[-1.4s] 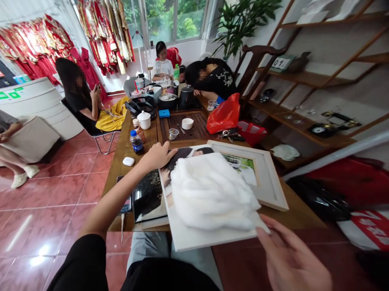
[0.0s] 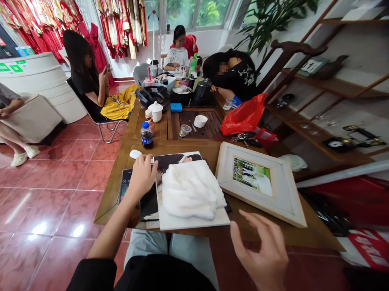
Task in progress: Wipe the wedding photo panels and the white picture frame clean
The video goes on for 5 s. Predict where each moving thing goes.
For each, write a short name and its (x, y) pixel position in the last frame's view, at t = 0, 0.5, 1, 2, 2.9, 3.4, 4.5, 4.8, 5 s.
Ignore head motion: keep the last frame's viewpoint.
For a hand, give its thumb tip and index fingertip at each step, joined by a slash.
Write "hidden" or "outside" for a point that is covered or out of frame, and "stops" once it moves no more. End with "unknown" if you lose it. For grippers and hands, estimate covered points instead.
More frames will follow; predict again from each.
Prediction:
white cleaning cloth: (192, 190) (190, 190) (191, 206) (191, 204) (201, 190) (189, 188) (204, 177) (192, 177) (184, 178)
left hand: (157, 162)/(154, 158) (158, 193)/(161, 177) (160, 196)/(161, 177) (159, 195)/(161, 177) (160, 193)/(162, 178) (161, 195)/(162, 178) (161, 193)/(158, 176) stops
right hand: (230, 221)/(237, 210) (176, 216)/(168, 177) (180, 237)/(166, 200) (181, 231)/(169, 197) (189, 209)/(181, 181) (179, 208)/(170, 179) (190, 192)/(187, 167) (175, 194)/(174, 167) (169, 197)/(165, 171)

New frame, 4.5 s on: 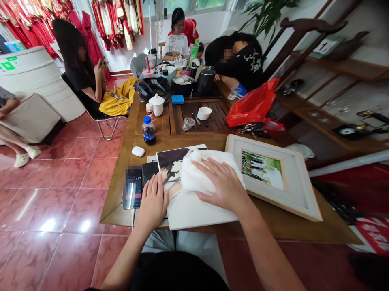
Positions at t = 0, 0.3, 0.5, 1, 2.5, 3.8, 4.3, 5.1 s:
white cleaning cloth: (210, 173) (198, 173) (189, 174) (200, 166) (198, 158) (198, 185) (191, 157) (205, 203)
left hand: (166, 192)/(162, 173) (165, 192)/(162, 174) (165, 193)/(162, 176) (166, 192)/(162, 175) (165, 192)/(162, 174) (165, 192)/(165, 175) (165, 192)/(165, 175) (168, 192)/(170, 177)
right hand: (197, 189)/(193, 163) (181, 192)/(179, 164) (174, 195)/(169, 168) (184, 180)/(182, 156) (185, 171)/(181, 149) (186, 209)/(178, 180) (175, 173)/(171, 151) (198, 233)/(182, 203)

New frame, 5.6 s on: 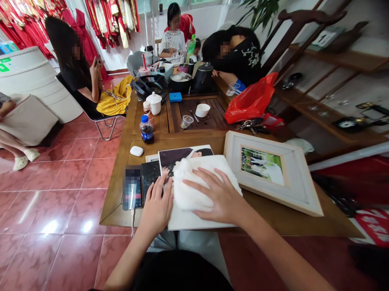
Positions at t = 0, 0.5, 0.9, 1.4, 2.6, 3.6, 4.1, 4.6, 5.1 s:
white cleaning cloth: (205, 184) (203, 157) (216, 190) (211, 174) (216, 203) (198, 155) (209, 173) (219, 189) (204, 152)
right hand: (194, 206)/(183, 181) (189, 172)/(186, 151) (205, 211)/(195, 187) (203, 194)/(194, 172) (205, 227)/(192, 200) (185, 169)/(181, 150) (196, 193)/(192, 170) (210, 210)/(202, 186) (191, 164)/(191, 144)

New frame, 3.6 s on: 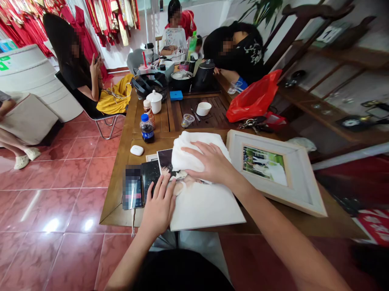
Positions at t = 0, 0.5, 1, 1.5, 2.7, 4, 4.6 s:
white cleaning cloth: (199, 154) (210, 173) (221, 189) (205, 151) (227, 196) (204, 182) (206, 167)
right hand: (185, 169)/(182, 149) (197, 193)/(193, 170) (211, 211)/(203, 186) (192, 164)/(192, 143) (217, 216)/(208, 191) (190, 201)/(183, 178) (190, 183)/(188, 162)

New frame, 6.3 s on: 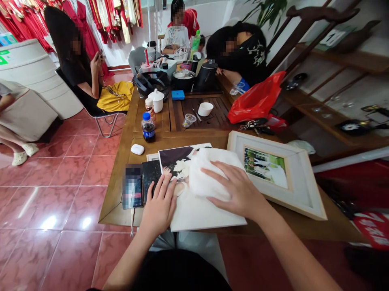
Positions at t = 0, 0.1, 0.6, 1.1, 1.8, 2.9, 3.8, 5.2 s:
white cleaning cloth: (216, 174) (221, 186) (218, 204) (203, 159) (212, 193) (206, 213) (223, 201) (219, 181)
right hand: (208, 194)/(202, 170) (216, 209)/(208, 182) (208, 229)/(195, 202) (188, 175)/(184, 154) (202, 219)/(190, 193) (194, 235)/(183, 210) (208, 216)/(201, 194) (200, 192)/(199, 172)

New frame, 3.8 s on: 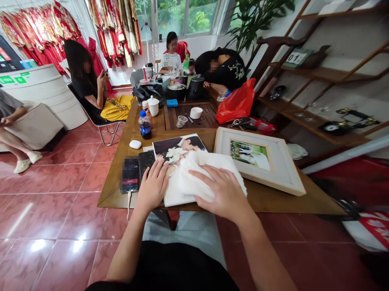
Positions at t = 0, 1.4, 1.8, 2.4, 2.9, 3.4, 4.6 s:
white cleaning cloth: (209, 177) (205, 161) (205, 156) (201, 152) (195, 145) (176, 144) (201, 180)
right hand: (197, 192)/(190, 173) (189, 172)/(188, 155) (190, 170)/(189, 153) (189, 166)/(188, 149) (183, 157)/(180, 141) (162, 157)/(159, 140) (197, 206)/(179, 182)

